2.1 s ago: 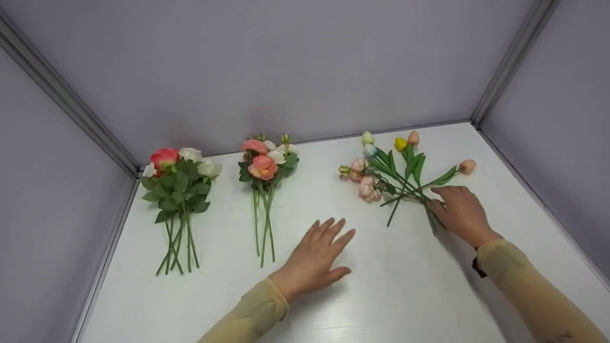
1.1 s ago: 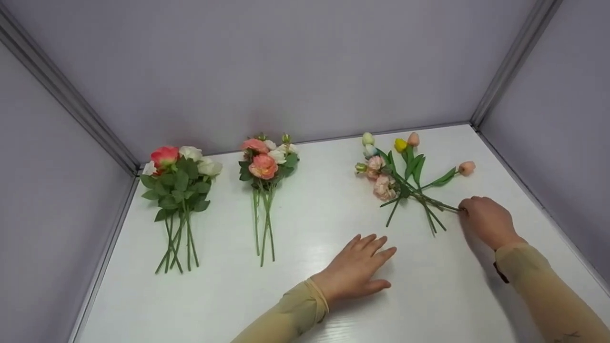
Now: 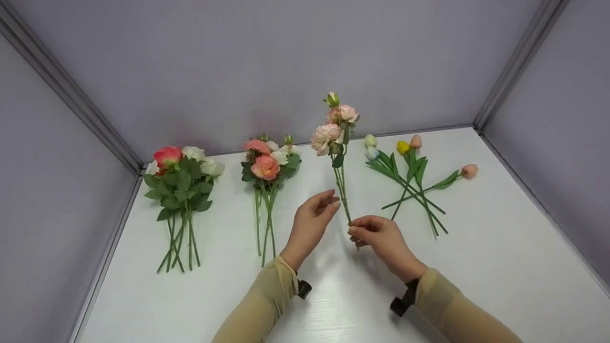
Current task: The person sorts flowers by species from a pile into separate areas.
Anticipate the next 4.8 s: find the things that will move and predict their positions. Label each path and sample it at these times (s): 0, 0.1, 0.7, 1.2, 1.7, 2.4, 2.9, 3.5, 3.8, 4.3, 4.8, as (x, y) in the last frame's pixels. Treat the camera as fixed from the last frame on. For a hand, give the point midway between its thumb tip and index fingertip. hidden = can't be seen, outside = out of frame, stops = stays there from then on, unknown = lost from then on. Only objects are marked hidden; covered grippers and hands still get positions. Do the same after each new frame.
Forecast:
pale pink rose sprig: (336, 152) (327, 155) (325, 158) (330, 160) (327, 163) (291, 171) stops
peach tulip with two leaves: (419, 179) (419, 179) (419, 179) (419, 179) (419, 179) (419, 179) (419, 179) (419, 179) (419, 179) (417, 166) (416, 165)
left hand: (339, 196) (334, 196) (327, 202) (329, 205) (328, 209) (285, 205) (283, 211) (290, 207) (321, 208) (379, 265) (383, 272)
right hand: (351, 225) (341, 227) (326, 241) (325, 244) (323, 245) (313, 231) (318, 227) (341, 216) (376, 200) (415, 182) (411, 183)

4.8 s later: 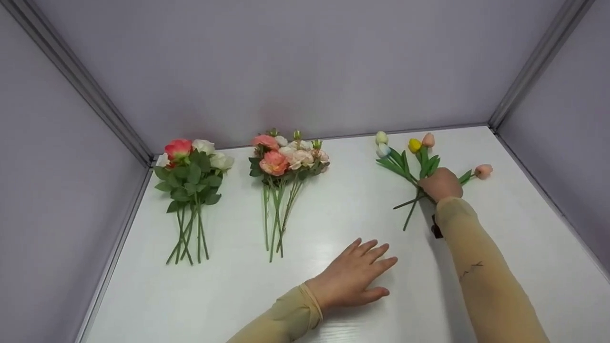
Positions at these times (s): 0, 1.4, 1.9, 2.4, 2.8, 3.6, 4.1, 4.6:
peach tulip with two leaves: (430, 165) (383, 161) (359, 174) (352, 176) (351, 179) (358, 179) (364, 178) (366, 178)
left hand: (393, 272) (365, 227) (360, 238) (360, 241) (360, 242) (352, 236) (347, 247) (350, 249)
right hand: (423, 182) (377, 177) (355, 191) (351, 195) (350, 199) (354, 199) (364, 191) (366, 192)

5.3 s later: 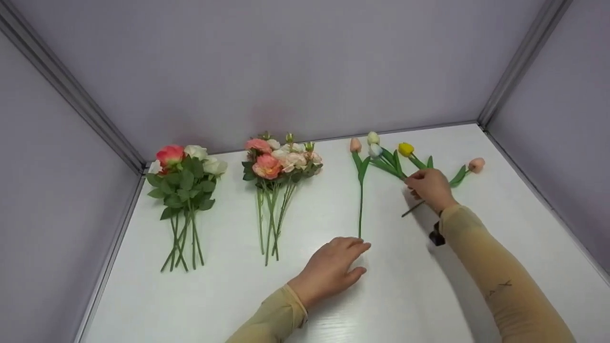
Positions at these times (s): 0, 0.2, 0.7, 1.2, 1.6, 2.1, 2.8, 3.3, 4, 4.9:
peach tulip with one leaf: (455, 182) (455, 182) (459, 175) (471, 166) (420, 163) (349, 184) (337, 190) (338, 186) (336, 180) (335, 177)
left hand: (368, 254) (385, 260) (399, 273) (391, 263) (367, 235) (352, 241) (349, 241) (346, 235) (336, 248) (353, 255)
right hand: (406, 180) (436, 179) (444, 189) (458, 175) (401, 171) (345, 195) (341, 205) (340, 201) (341, 194) (380, 181)

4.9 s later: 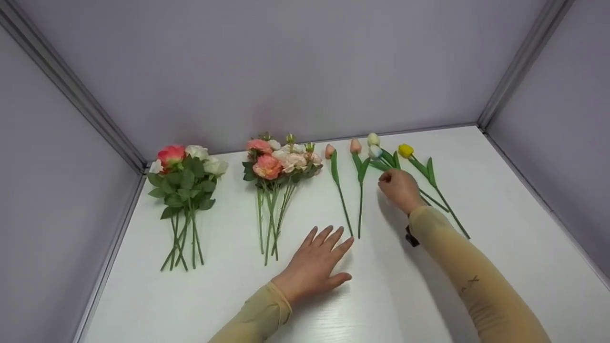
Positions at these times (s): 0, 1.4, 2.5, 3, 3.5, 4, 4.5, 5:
blue and white tulip: (389, 164) (391, 151) (338, 173) (334, 176) (345, 167) (347, 177) stops
left hand: (353, 255) (365, 232) (346, 243) (344, 248) (341, 242) (335, 249) (343, 248) (375, 255)
right hand: (380, 181) (393, 174) (338, 193) (335, 199) (346, 188) (349, 190) (362, 187) (417, 181)

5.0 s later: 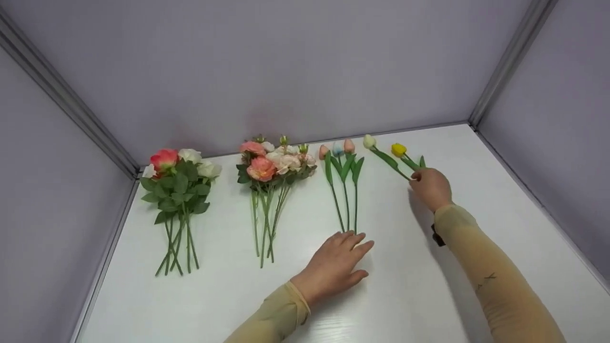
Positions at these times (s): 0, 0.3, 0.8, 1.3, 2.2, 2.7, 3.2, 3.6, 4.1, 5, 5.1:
cream tulip: (396, 168) (396, 168) (402, 170) (381, 155) (306, 192) (318, 199) (324, 201) (350, 172) (359, 177) stops
left hand: (370, 255) (376, 260) (374, 260) (352, 222) (311, 198) (321, 205) (326, 207) (330, 223) (340, 257) (368, 252) (380, 255)
right hand: (410, 180) (428, 191) (434, 200) (402, 202) (324, 251) (325, 252) (326, 248) (350, 209) (356, 200) (411, 180) (429, 181)

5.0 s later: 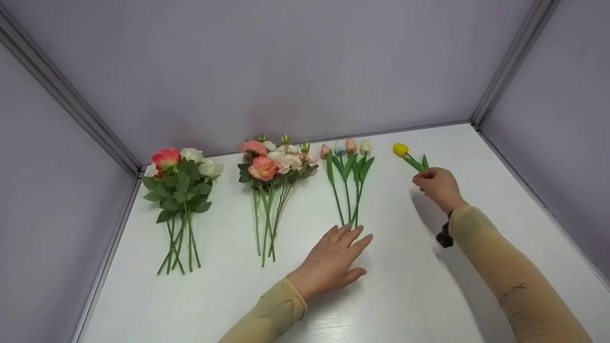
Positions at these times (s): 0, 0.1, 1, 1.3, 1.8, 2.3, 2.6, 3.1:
yellow tulip: (420, 167) (420, 167) (430, 178) (427, 175) (373, 169) (317, 195) stops
left hand: (369, 252) (381, 255) (395, 258) (381, 245) (347, 209) (325, 202) stops
right hand: (412, 180) (431, 181) (453, 204) (447, 206) (388, 208) (337, 243) (331, 247) (332, 244)

